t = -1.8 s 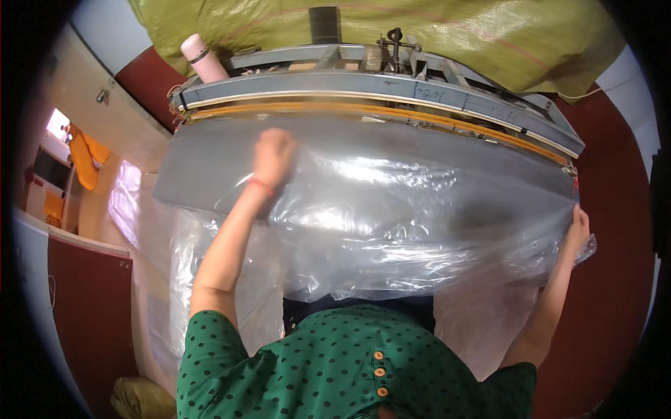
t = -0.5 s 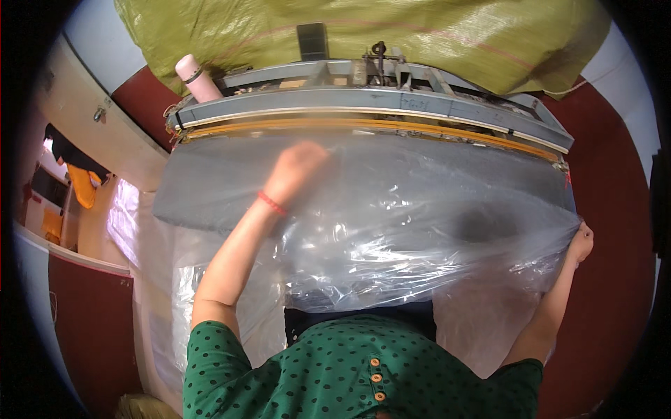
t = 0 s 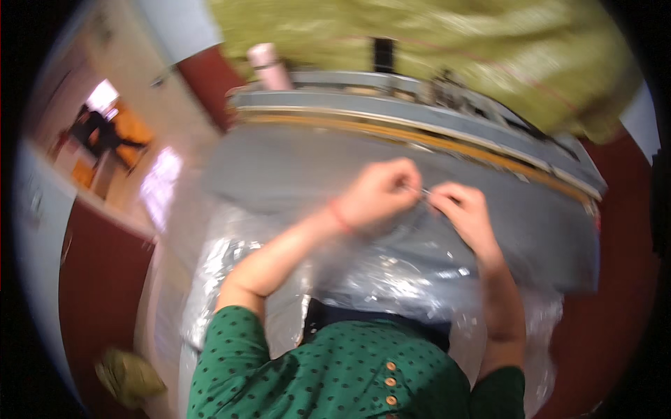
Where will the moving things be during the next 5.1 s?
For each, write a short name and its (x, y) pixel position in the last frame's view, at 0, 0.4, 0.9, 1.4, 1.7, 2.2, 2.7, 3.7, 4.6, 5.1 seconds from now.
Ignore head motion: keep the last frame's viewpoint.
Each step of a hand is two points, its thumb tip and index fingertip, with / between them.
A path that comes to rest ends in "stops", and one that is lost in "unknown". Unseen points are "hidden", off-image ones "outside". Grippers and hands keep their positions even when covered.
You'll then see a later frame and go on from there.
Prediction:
large clear plastic sheet: (393, 267) (327, 257) (360, 233) (372, 220) (383, 235) (396, 244) (430, 231) (432, 219) (412, 237) (428, 265)
left hand: (417, 195)/(415, 191) (412, 195)/(408, 185) (319, 268)/(334, 263) (280, 166)/(282, 139) (258, 177)/(254, 163) (327, 166)/(325, 156) (304, 133)/(303, 135) (283, 124)/(282, 125) (311, 190)/(308, 163) (366, 235)/(364, 191)
right hand: (434, 205)/(433, 196) (425, 184)/(419, 191) (584, 213)/(582, 210) (597, 256)/(596, 261) (595, 257)/(595, 262) (607, 271)/(602, 270) (609, 235)/(604, 236) (583, 189)/(586, 191) (569, 267)/(571, 274) (578, 319)/(578, 326)

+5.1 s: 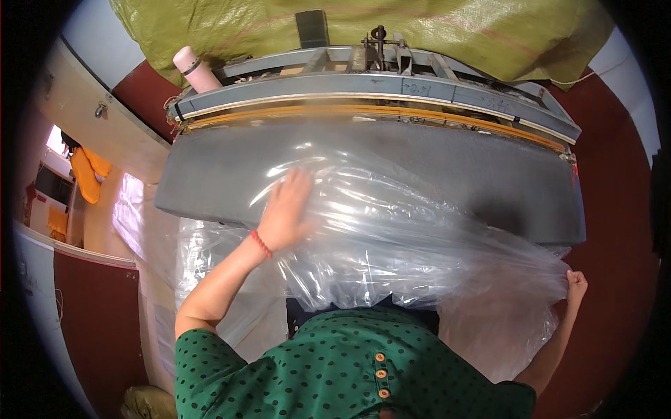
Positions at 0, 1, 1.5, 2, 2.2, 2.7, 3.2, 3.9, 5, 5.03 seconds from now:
large clear plastic sheet: (398, 241) (404, 210) (395, 202) (385, 204) (392, 212) (385, 231) (387, 236) (333, 203) (331, 189) (331, 189)
clear plastic sheet: (241, 299) (241, 299) (241, 299) (241, 299) (241, 299) (241, 299) (241, 299) (241, 299) (199, 282) (192, 283)
left hand: (323, 224)/(312, 177) (258, 116)/(261, 120) (229, 115)/(229, 121) (223, 129)/(225, 134) (251, 130)/(255, 134) (350, 166)/(330, 165) (263, 274)/(266, 273) (199, 158)/(184, 148) (145, 273)/(144, 272) (140, 267)/(139, 266)
right hand: (570, 272)/(571, 279) (585, 193)/(582, 195) (550, 142)/(551, 148) (551, 156)/(551, 158) (566, 216)/(566, 219) (497, 180)/(508, 157) (484, 122)/(480, 123) (573, 194)/(576, 200) (492, 97)/(493, 92) (470, 94)/(470, 89)

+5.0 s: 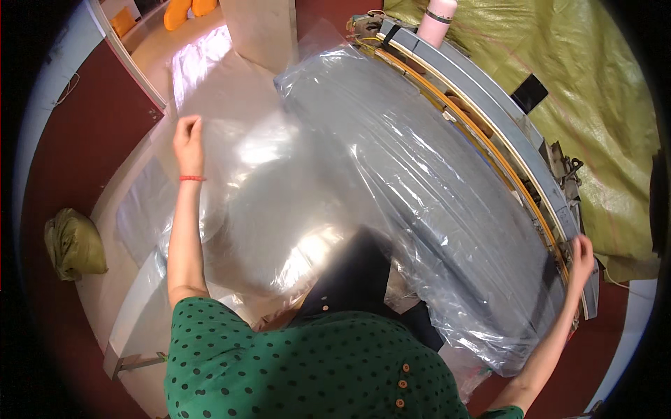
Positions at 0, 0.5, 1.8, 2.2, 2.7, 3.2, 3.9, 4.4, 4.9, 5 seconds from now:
clear plastic sheet: (267, 199) (310, 227) (435, 249) (427, 285) (460, 291) (492, 287) (497, 294) (496, 297) (482, 301) (481, 301)
left hand: (200, 127)/(200, 125) (439, 141)/(441, 89) (188, 186)/(186, 185) (491, 249)/(516, 224) (524, 253)/(520, 249) (538, 265)/(539, 257) (530, 266)/(531, 262) (507, 257)/(505, 253) stops
right hand: (575, 241)/(577, 237) (386, 289)/(381, 265) (520, 321)/(517, 319) (463, 389)/(467, 386) (491, 364)/(506, 343) (558, 300)/(548, 296) (571, 286)/(577, 282) (561, 303)/(576, 296) (555, 332)/(566, 334) (556, 334)/(565, 337)

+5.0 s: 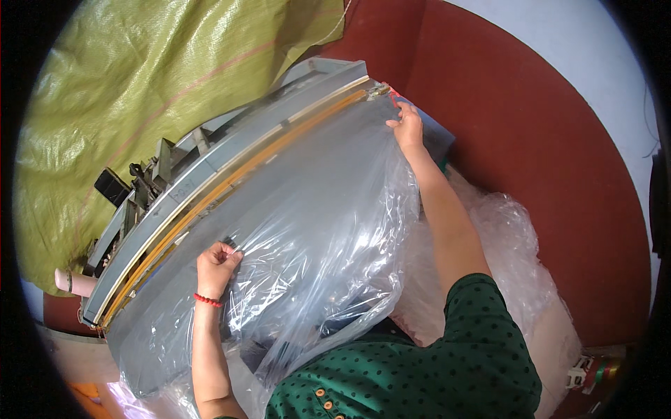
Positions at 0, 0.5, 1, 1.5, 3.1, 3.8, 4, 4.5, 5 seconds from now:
large clear plastic sheet: (325, 230) (325, 230) (325, 230) (307, 245) (255, 313) (251, 269) (253, 264) (241, 282) (228, 313)
clear plastic sheet: (315, 251) (288, 268) (290, 271) (301, 261) (261, 328) (257, 282) (256, 273) (247, 295) (237, 324)
left hand: (240, 255)/(234, 257) (191, 334)/(190, 337) (193, 322)/(194, 330) (197, 327)/(196, 330) (159, 319)/(153, 311) (120, 301)/(123, 303) (120, 297)/(123, 302) (123, 301)/(123, 300) (148, 354)/(138, 353)
right hand: (391, 122)/(399, 105) (393, 114)/(397, 115) (374, 123)/(386, 125) (398, 118)/(405, 116) (455, 94)/(451, 94) (356, 97)/(360, 99) (356, 94)/(359, 97) (351, 89)/(357, 85) (247, 216)/(254, 211)

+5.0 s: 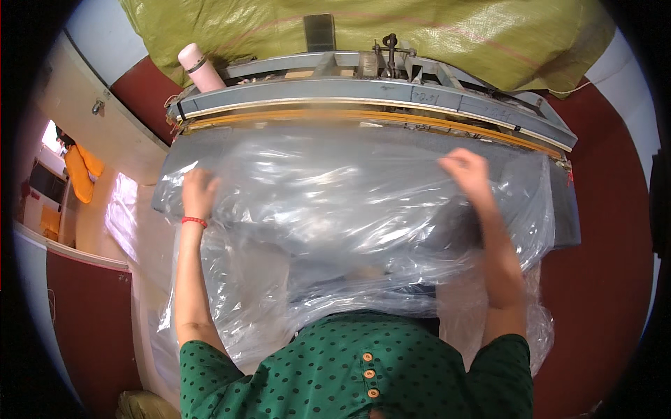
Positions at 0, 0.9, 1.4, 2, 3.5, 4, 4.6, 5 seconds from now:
large clear plastic sheet: (351, 215) (421, 239) (422, 235) (429, 245) (402, 212) (396, 195) (410, 209) (399, 232)
clear plastic sheet: (351, 230) (414, 253) (414, 248) (422, 253) (399, 227) (392, 209) (406, 224) (386, 239)
left hand: (216, 182)/(206, 174) (297, 153)/(297, 147) (282, 147)/(269, 133) (308, 171)/(319, 164) (245, 112)/(247, 117) (220, 118)/(221, 123) (210, 146)/(209, 146) (359, 305)/(363, 295)
right hand: (443, 162)/(448, 163) (563, 203)/(564, 208) (563, 204)/(564, 208) (564, 207)/(565, 212) (560, 175)/(560, 177) (543, 150)/(546, 153) (581, 219)/(589, 223) (562, 245)/(558, 240)

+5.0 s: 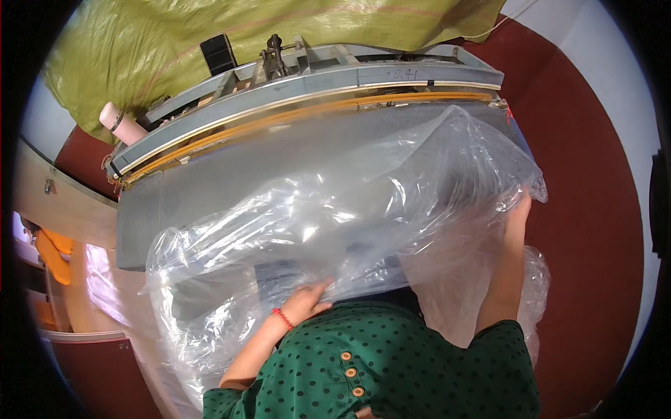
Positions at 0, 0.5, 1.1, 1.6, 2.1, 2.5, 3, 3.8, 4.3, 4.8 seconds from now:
large clear plastic sheet: (346, 220) (280, 226) (299, 245) (310, 236) (318, 235) (305, 288) (280, 221) (319, 211) (373, 197) (390, 197)
clear plastic sheet: (335, 230) (281, 232) (300, 251) (312, 242) (320, 240) (305, 288) (282, 226) (320, 220) (368, 206) (386, 205)
left hand: (328, 302)/(329, 292) (130, 302)/(129, 297) (280, 150)/(259, 122) (263, 138)/(249, 148) (274, 290)/(291, 281) (151, 316)/(147, 314) (135, 239)/(119, 228) (134, 248)/(133, 254) (454, 221)/(460, 220) (484, 248)/(488, 242)
right hand: (524, 184)/(518, 181) (365, 121)/(363, 123) (285, 113)/(291, 129) (290, 142)/(273, 120) (389, 100)/(387, 100) (564, 186)/(563, 186) (538, 148)/(538, 150) (520, 137)/(521, 138) (512, 134)/(509, 138) (509, 131)/(507, 134)

